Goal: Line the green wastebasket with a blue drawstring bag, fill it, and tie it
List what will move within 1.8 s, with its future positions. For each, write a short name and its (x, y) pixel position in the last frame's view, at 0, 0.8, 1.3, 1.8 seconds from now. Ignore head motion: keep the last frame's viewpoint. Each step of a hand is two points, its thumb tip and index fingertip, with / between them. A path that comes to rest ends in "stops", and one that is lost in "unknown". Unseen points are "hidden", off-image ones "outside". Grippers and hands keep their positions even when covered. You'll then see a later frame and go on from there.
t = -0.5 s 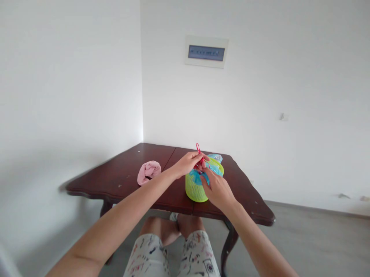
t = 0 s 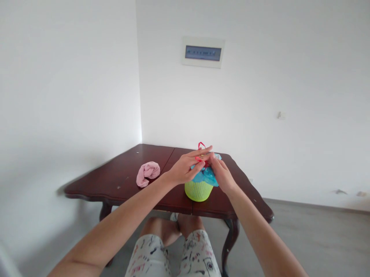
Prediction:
empty blue drawstring bag: (206, 175) (202, 168) (201, 178) (199, 164)
left hand: (204, 163)/(215, 160) (184, 159)/(178, 172) (195, 177)/(185, 181) (188, 166)/(191, 174)
right hand: (211, 154)/(201, 163) (226, 152)/(226, 157) (203, 171)/(205, 178) (204, 177)/(195, 162)

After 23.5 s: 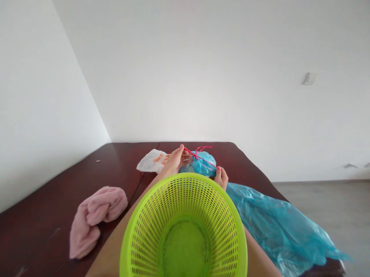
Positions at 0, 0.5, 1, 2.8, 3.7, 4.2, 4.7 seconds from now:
filled blue drawstring bag: (201, 164) (203, 164) (201, 164) (198, 163) (197, 163) (195, 163) (188, 164)
left hand: (185, 144)/(188, 153) (199, 171)/(199, 159) (189, 161)/(192, 155) (163, 136)/(161, 136) (180, 161)/(182, 147) (180, 153)/(185, 149) (187, 151)/(187, 150)
right hand: (218, 165)/(216, 174) (220, 166)/(212, 173) (221, 166)/(215, 172) (229, 169)/(224, 174) (226, 166)/(223, 177) (217, 156)/(216, 161) (185, 154)/(191, 148)

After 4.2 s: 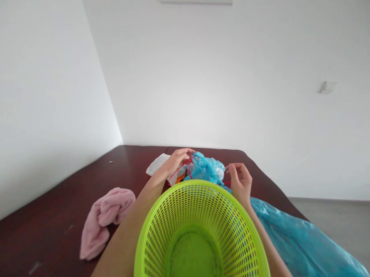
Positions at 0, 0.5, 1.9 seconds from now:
filled blue drawstring bag: (206, 169) (199, 169) (199, 168)
left hand: (191, 158)/(196, 155) (198, 156)/(198, 155) (174, 155)/(183, 152)
right hand: (230, 163)/(227, 168) (196, 159)/(202, 154) (222, 161)/(217, 158)

